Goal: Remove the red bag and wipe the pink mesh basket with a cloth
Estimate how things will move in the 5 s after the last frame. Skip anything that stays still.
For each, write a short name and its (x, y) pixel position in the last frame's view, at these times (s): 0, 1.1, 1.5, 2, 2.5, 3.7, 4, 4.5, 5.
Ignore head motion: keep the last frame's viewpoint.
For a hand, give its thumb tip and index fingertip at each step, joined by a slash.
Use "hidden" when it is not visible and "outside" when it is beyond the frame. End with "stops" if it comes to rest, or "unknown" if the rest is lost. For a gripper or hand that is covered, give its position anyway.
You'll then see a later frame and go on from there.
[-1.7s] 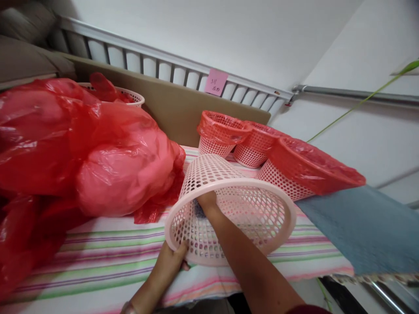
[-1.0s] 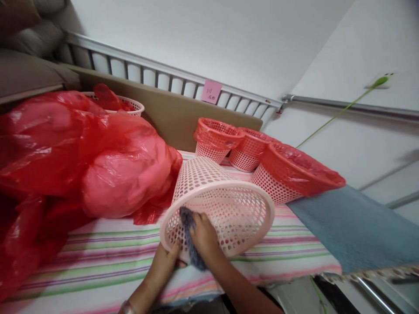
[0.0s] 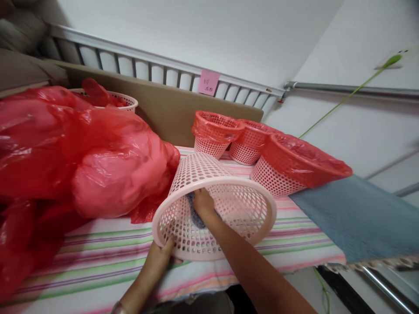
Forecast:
gray-blue cloth: (196, 212) (195, 212) (194, 243) (192, 213) (193, 220) (197, 210) (193, 220) (197, 232) (196, 211)
left hand: (179, 230)/(172, 220) (183, 232)/(182, 224) (183, 232)/(180, 223) (175, 230)/(172, 219) (184, 233)/(181, 222) (180, 231)/(176, 223) (179, 232)/(175, 222) (185, 240)/(182, 234) (187, 236)/(184, 230)
right hand: (197, 196)/(194, 188) (194, 190)/(193, 184) (198, 234)/(194, 226) (191, 196)/(190, 189) (194, 203)/(191, 196) (197, 187)/(196, 182) (195, 209)/(194, 201) (197, 214)/(196, 205) (193, 187)/(192, 182)

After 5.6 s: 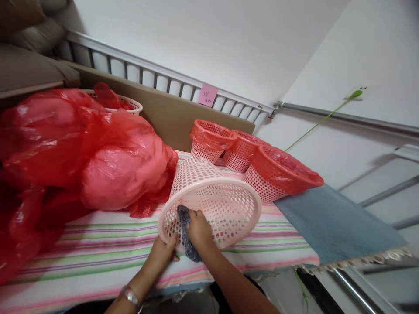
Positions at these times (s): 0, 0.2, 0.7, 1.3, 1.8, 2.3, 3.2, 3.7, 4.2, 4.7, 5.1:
gray-blue cloth: (187, 233) (187, 233) (185, 243) (187, 208) (185, 254) (187, 242) (188, 224) (189, 214) (186, 234) (186, 245) (183, 242)
left hand: (180, 231)/(177, 221) (179, 230)/(176, 222) (168, 226)/(166, 216) (174, 225)/(169, 217) (175, 226)/(172, 221) (170, 221)/(171, 221) (178, 231)/(176, 228) (179, 230)/(175, 224) (178, 231)/(176, 226) (178, 232)/(174, 220) (172, 231)/(167, 223)
right hand: (191, 223)/(189, 213) (191, 223)/(189, 213) (187, 228)/(185, 219) (186, 188)/(184, 183) (189, 240)/(185, 230) unknown

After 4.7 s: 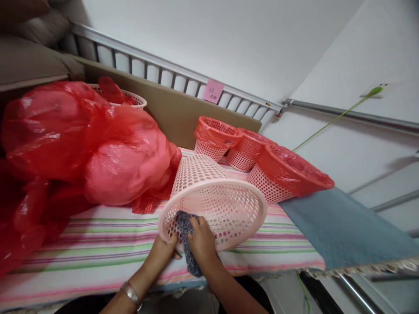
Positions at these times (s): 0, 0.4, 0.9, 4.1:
pink mesh basket: (210, 203) (202, 202) (203, 209) (206, 216)
gray-blue cloth: (187, 242) (185, 240) (188, 252) (185, 219)
left hand: (180, 230)/(176, 218) (174, 229)/(169, 220) (174, 239)/(170, 234) (173, 254)/(172, 252)
right hand: (193, 231)/(189, 222) (190, 231)/(189, 222) (195, 240)/(190, 230) (182, 194)/(180, 188)

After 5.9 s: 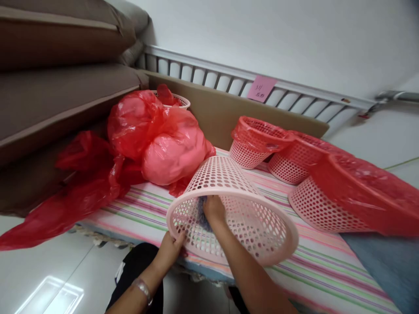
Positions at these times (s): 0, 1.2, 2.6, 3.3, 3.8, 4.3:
pink mesh basket: (229, 211) (229, 210) (230, 209) (225, 209) (231, 210) (246, 219)
gray-blue cloth: (203, 214) (209, 210) (211, 206) (203, 260) (209, 210) hidden
left hand: (189, 230)/(187, 235) (194, 231)/(192, 233) (193, 226)/(191, 220) (192, 225)/(191, 225) (193, 225)/(191, 224) (209, 231)/(205, 230)
right hand: (207, 200)/(207, 194) (212, 186)/(212, 179) (214, 179)/(213, 173) (210, 248)/(205, 236) (211, 186)/(209, 180) unknown

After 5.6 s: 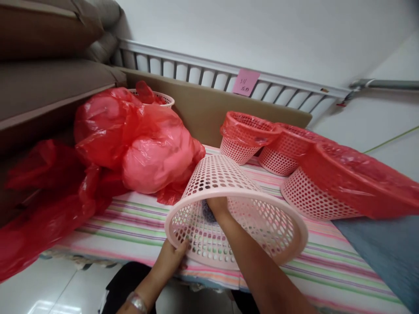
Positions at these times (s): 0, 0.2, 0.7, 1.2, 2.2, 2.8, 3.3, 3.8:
pink mesh basket: (231, 212) (229, 213) (229, 214) (228, 213) (231, 219) (221, 216) (220, 217) (225, 210)
gray-blue cloth: hidden (200, 233) (202, 231) (207, 210) (205, 217) (201, 222) (196, 233) hidden
left hand: (191, 237)/(190, 230) (191, 237)/(190, 231) (189, 237)/(189, 231) (183, 230)/(184, 231) (193, 246)/(192, 246) (184, 238)/(181, 233) (183, 241)/(182, 234) (190, 243)/(192, 250)

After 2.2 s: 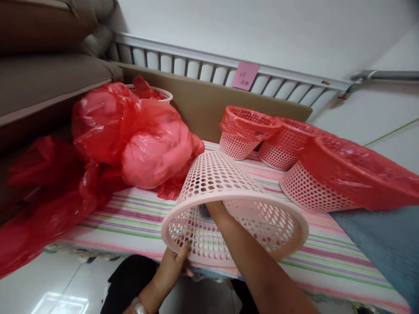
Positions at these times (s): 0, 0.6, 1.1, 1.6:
pink mesh basket: (230, 212) (220, 210) (219, 210) (224, 203)
gray-blue cloth: (204, 211) (200, 216) (195, 226) hidden
left hand: (193, 238)/(192, 239) (183, 231)/(181, 226) (183, 233)/(182, 227) (189, 235)/(192, 243)
right hand: (204, 181)/(203, 173) (205, 200)/(203, 191) (202, 208)/(199, 199) unknown

